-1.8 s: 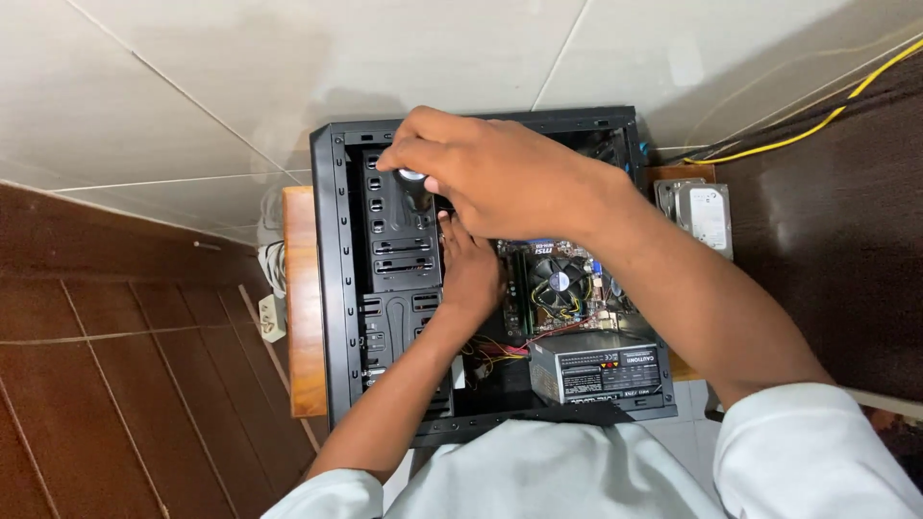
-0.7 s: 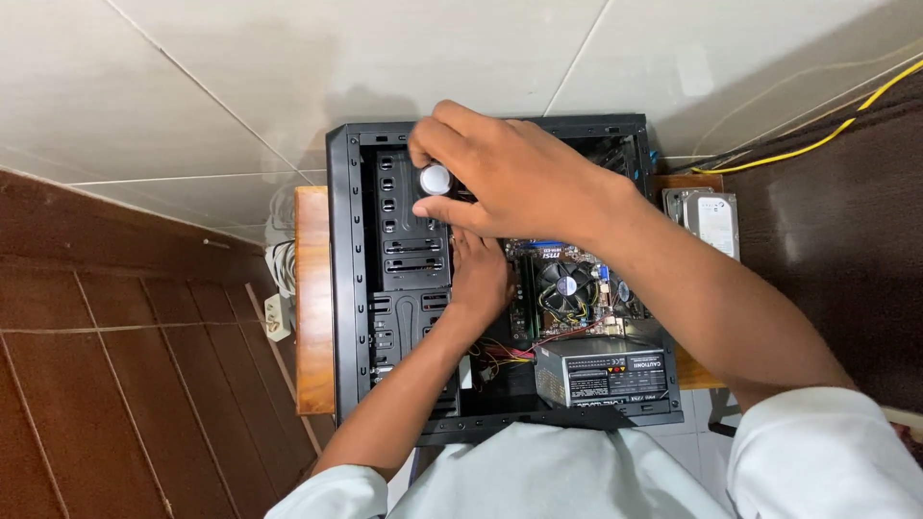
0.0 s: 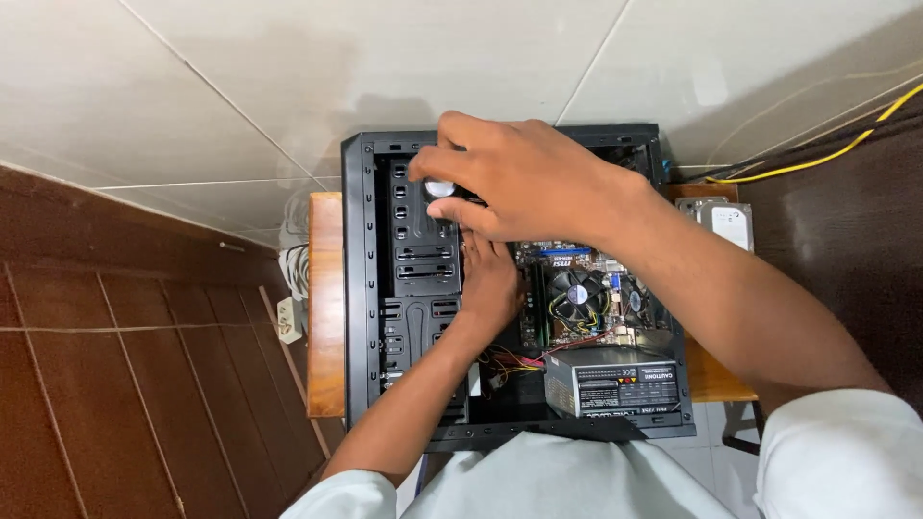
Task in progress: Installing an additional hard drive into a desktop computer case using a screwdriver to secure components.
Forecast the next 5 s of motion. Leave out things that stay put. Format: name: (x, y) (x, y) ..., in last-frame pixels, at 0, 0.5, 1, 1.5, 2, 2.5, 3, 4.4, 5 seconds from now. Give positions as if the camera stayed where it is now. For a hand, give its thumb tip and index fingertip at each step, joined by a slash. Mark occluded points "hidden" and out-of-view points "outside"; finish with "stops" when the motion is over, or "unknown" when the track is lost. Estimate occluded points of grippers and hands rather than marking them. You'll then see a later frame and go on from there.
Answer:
green-handled screwdriver: (441, 192) (447, 195) (453, 187) (450, 194) (453, 189) (453, 204) (457, 197) (457, 196) (459, 186)
right hand: (438, 212)/(417, 169) (489, 193)/(421, 171) (458, 204)/(432, 158) (472, 196)/(443, 189) (446, 217)/(445, 172) (455, 207)/(437, 190) (436, 227)/(447, 177) (471, 197)/(434, 175) (447, 207)/(455, 164)

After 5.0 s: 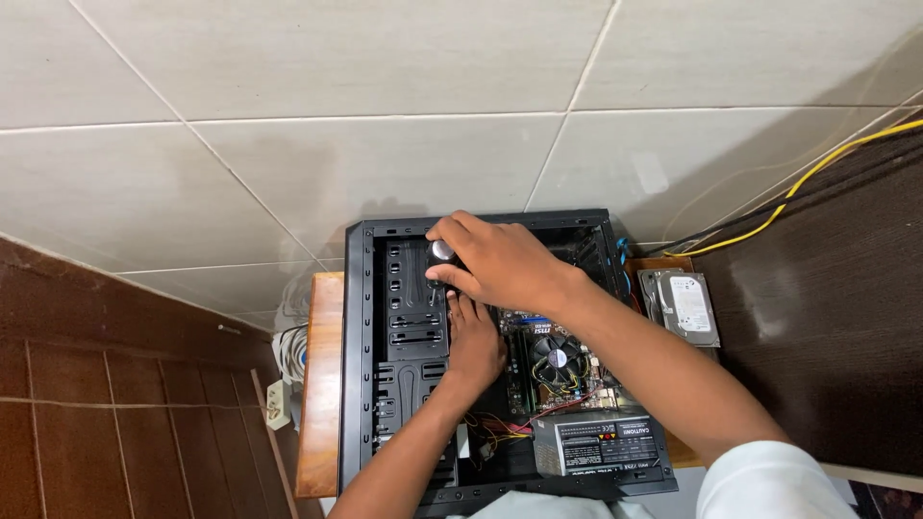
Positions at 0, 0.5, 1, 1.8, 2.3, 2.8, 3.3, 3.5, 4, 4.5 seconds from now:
green-handled screwdriver: (441, 258) (443, 273) (448, 265) (440, 284) (430, 259) (432, 277) (432, 272) (480, 269) (654, 321) (724, 384)
left hand: (502, 346)/(474, 299) (502, 344)/(475, 301) (502, 345)/(476, 302) (506, 357)/(476, 305) (503, 354)/(481, 316) (503, 350)/(480, 311) (504, 352)/(480, 304) stops
right hand: (431, 275)/(438, 242) (460, 275)/(434, 259) (457, 271)/(444, 254) (432, 294)/(442, 263) (417, 270)/(425, 250) (413, 281)/(428, 256) (413, 276)/(431, 262) (457, 266)/(472, 251) (676, 408)/(651, 359) (682, 419)/(688, 411)

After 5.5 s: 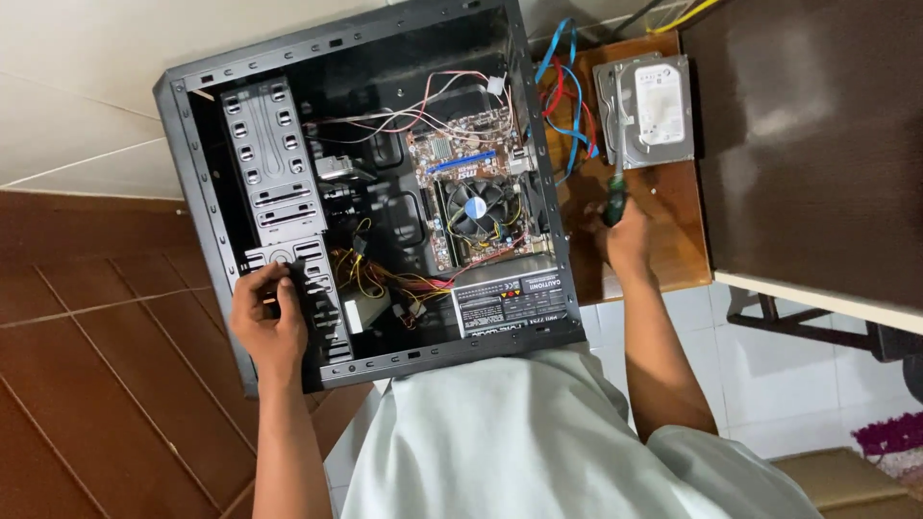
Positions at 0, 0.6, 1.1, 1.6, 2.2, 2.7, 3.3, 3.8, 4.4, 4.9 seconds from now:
green-handled screwdriver: (617, 176) (564, 245) (501, 247) (499, 302) (525, 320) (622, 174) (631, 176) (584, 262) (622, 171) (689, 182)
small metal screw: hidden hidden hidden (390, 290) (413, 316) hidden hidden hidden hidden hidden
left hand: (277, 278)/(274, 265) (483, 333)/(488, 319) (449, 316)/(442, 307) (390, 299)/(391, 282) (410, 322)/(411, 311) (412, 314)/(408, 300) (416, 316)/(413, 304) (498, 355)/(513, 355) (469, 324)/(458, 289) (474, 323)/(470, 300)
right hand: (587, 212)/(602, 212) (498, 312)/(522, 308) (496, 298)/(489, 307) (521, 324)/(511, 289) (562, 339)/(554, 309) (607, 225)/(619, 215) (602, 211)/(616, 206) (528, 364)/(553, 328) (596, 215)/(611, 214) (606, 226)/(637, 223)

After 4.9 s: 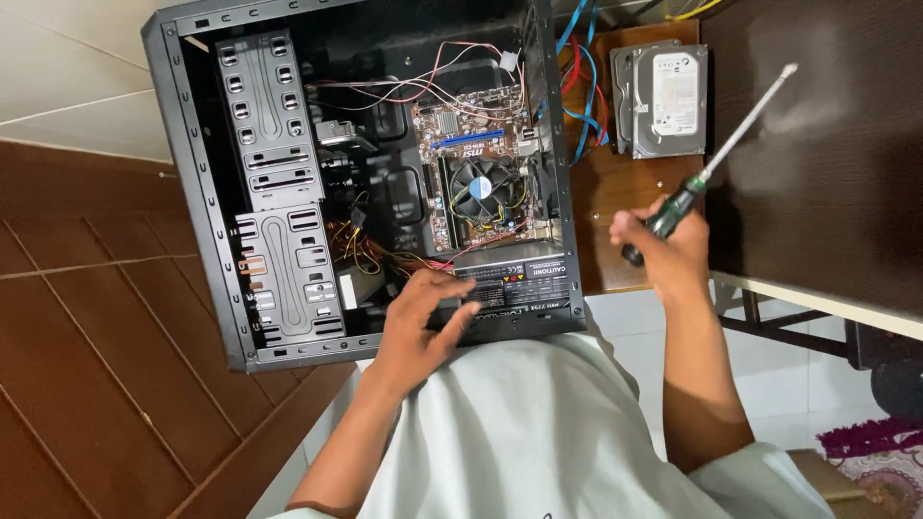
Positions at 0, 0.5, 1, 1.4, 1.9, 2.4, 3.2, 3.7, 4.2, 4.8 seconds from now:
green-handled screwdriver: (702, 176) (581, 250) (533, 290) (529, 308) (539, 339) (545, 349) (327, 267) (90, 142) (168, 157) (156, 163)
small metal screw: hidden hidden (420, 264) (416, 295) (432, 316) (432, 326) (290, 204) (199, 125) hidden hidden
left hand: (477, 307)/(474, 283) (510, 328)/(517, 327) (418, 286)/(417, 269) (415, 302)/(416, 287) (431, 325)/(429, 311) (432, 331)/(434, 326) (318, 259)/(332, 260) (168, 160)/(196, 121) (224, 163)/(243, 156) (230, 172)/(242, 154)
right hand: (614, 216)/(645, 215) (511, 322)/(539, 304) (562, 311)/(557, 280) (566, 321)/(553, 295) (581, 365)/(572, 325) (629, 387)/(612, 356) (383, 310)/(381, 258) (144, 162)/(131, 110) (205, 172)/(175, 147) (199, 183)/(164, 162)

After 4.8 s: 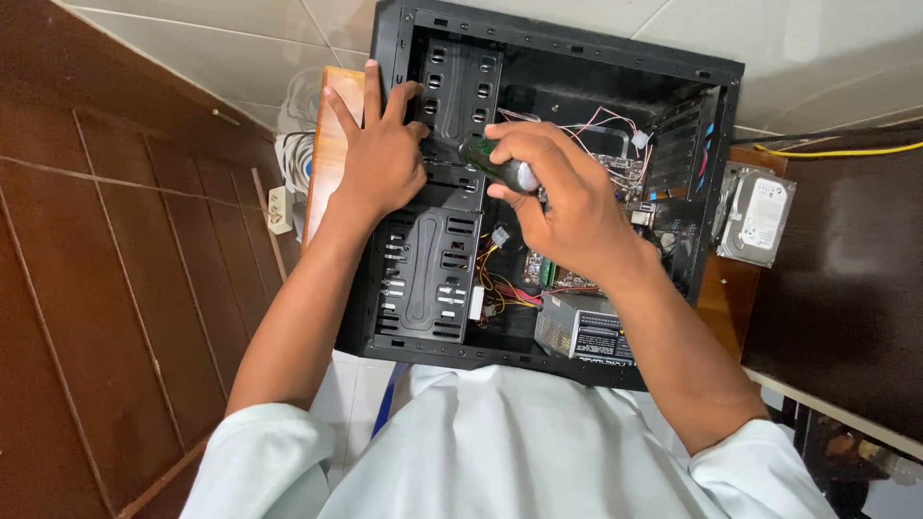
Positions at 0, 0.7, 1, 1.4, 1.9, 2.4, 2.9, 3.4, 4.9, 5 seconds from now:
green-handled screwdriver: (476, 153) (446, 62) (419, 34) (431, 84) (430, 43) (449, 45) (461, 65) (447, 86) (435, 85) (442, 88)
left hand: (409, 156)/(420, 143) (414, 157)/(417, 136) (427, 140)/(415, 136) (431, 140)/(421, 116) (426, 135)/(416, 128) (406, 155)/(412, 158) (516, 198)/(534, 140) (513, 193)/(530, 147) stops
right hand: (494, 180)/(497, 157) (418, 99)/(438, 41) (394, 91)/(414, 14) (464, 94)/(398, 83) (402, 64)/(432, 12) (431, 48)/(425, 3) (486, 47)/(426, 32) (427, 87)/(424, 44) (439, 69)/(391, 17) (429, 80)/(409, 22)

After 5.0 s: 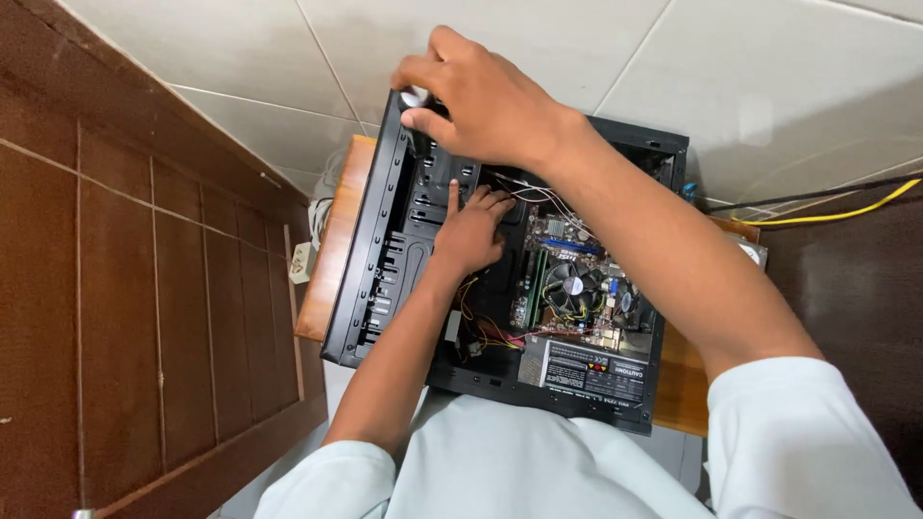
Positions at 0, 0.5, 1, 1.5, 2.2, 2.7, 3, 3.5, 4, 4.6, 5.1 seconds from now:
right hand: (408, 120)/(397, 81) (447, 117)/(405, 83) (401, 124)/(403, 86) (404, 109)/(403, 75) (408, 111)/(406, 73) (446, 99)/(396, 74) (405, 104)/(411, 70) (433, 104)/(384, 80) (401, 125)/(428, 86) (410, 121)/(403, 78) (428, 110)/(398, 82)

